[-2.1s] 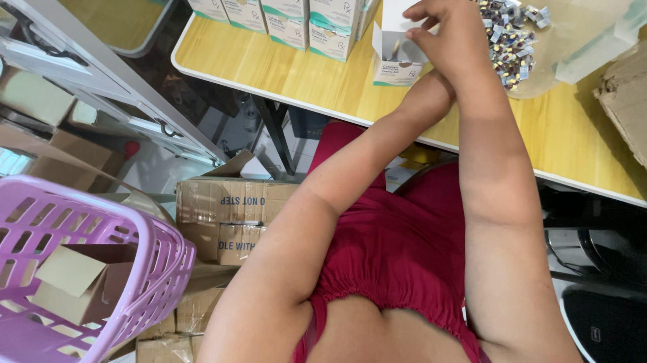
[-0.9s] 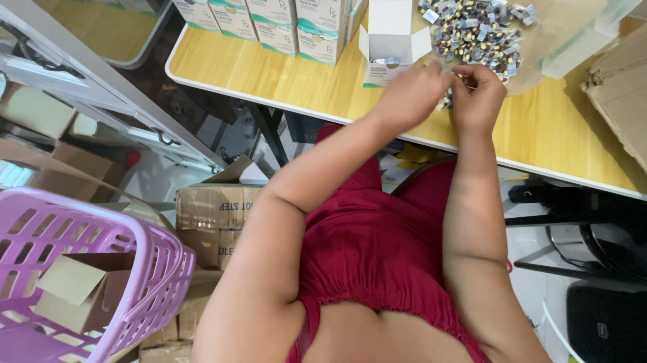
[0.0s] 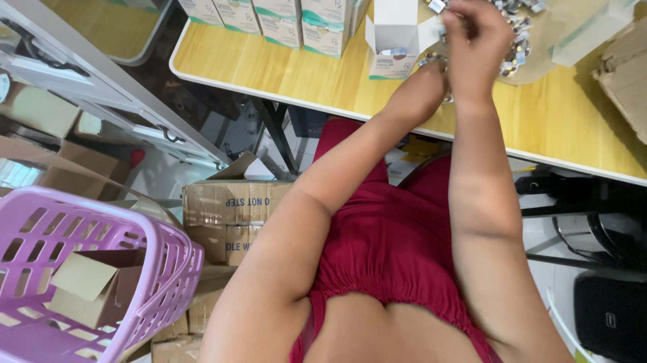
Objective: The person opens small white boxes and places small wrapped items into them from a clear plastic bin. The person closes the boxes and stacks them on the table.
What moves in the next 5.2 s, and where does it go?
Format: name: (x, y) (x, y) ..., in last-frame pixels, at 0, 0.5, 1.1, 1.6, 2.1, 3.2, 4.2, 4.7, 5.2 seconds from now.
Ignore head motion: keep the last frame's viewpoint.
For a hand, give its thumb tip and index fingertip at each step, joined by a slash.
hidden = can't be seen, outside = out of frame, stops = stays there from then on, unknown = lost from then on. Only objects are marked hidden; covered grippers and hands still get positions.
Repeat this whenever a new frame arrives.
bunch of foil-wrapped capsules: (441, 69) (451, 84) (457, 73) (440, 72) (447, 74) (439, 72) (452, 74) (435, 67) (431, 63)
left hand: (445, 80)/(447, 78) (438, 90)/(444, 87) (445, 77)/(453, 66) (395, 30)/(402, 20) (433, 96)/(446, 78) (440, 90)/(445, 81) (443, 78)/(448, 74) (396, 22)/(406, 10) (432, 90)/(436, 83)
right hand: (446, 19)/(453, 11) (463, 56)/(465, 39) (451, 79)/(458, 73) (446, 86)/(460, 72) (457, 85)/(458, 74) (459, 37)/(469, 37) (449, 85)/(453, 73) (448, 80)/(449, 74) (436, 28)/(441, 18)

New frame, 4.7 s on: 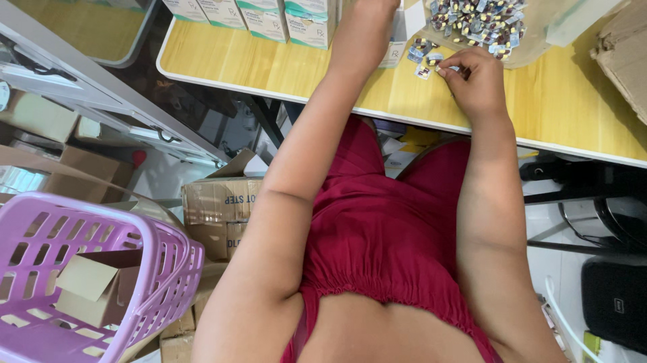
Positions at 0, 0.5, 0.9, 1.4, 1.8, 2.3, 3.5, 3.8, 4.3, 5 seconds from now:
bunch of foil-wrapped capsules: (429, 58) (423, 54) (437, 65) (434, 75) (443, 86) (438, 80) (438, 77) (425, 79) (422, 76) (420, 80)
left hand: (385, 13)/(395, 0) (425, 82)/(429, 75) (427, 87)/(429, 48) (434, 93)/(425, 58) (427, 91)/(430, 73) (425, 85)/(429, 76) (424, 72)/(423, 71) (409, 40)/(413, 32) (412, 82)/(406, 72) (408, 94)/(408, 82)
right hand: (442, 71)/(443, 65) (427, 18)/(431, 7) (447, 26)/(436, 18) (448, 68)/(434, 60) (463, 84)/(452, 71) (434, 88)/(435, 70) (435, 70)/(439, 62) (434, 72)/(437, 64) (443, 53)/(448, 43) (442, 28)/(435, 18)

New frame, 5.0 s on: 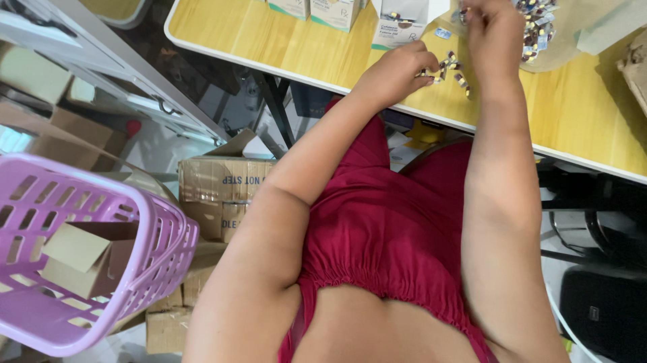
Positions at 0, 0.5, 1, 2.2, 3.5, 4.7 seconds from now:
bunch of foil-wrapped capsules: (445, 69) (445, 69) (449, 78) (437, 65) (466, 60) (455, 86)
left hand: (431, 83)/(433, 71) (430, 80)/(432, 65) (431, 86)/(443, 70) (425, 77)/(444, 51) outside (431, 83)/(452, 65)
right hand: (474, 16)/(468, 5) (463, 64)/(449, 51) (462, 60)/(455, 40) (439, 73)/(444, 55) (460, 55)/(467, 49) (453, 93)/(457, 81)

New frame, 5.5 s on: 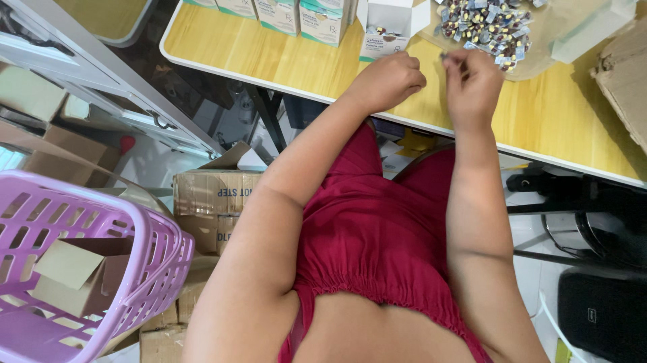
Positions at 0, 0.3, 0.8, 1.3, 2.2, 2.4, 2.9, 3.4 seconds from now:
bunch of foil-wrapped capsules: hidden hidden hidden (507, 22) (472, 45) (458, 58) (457, 76) (448, 74)
left hand: (418, 87)/(420, 86) (413, 88)/(420, 90) (411, 86)/(414, 89) (399, 15)/(409, 12) (468, 42)/(465, 29) (453, 52)/(454, 39) (455, 49)/(462, 40) (431, 33)/(436, 27)
right hand: (446, 59)/(449, 56) (416, 14)/(420, 3) (422, 22)/(421, 14) (504, 26)/outside (470, 42)/(469, 31) (454, 59)/(456, 44) (462, 62)/(466, 54) (470, 58)/(471, 58)

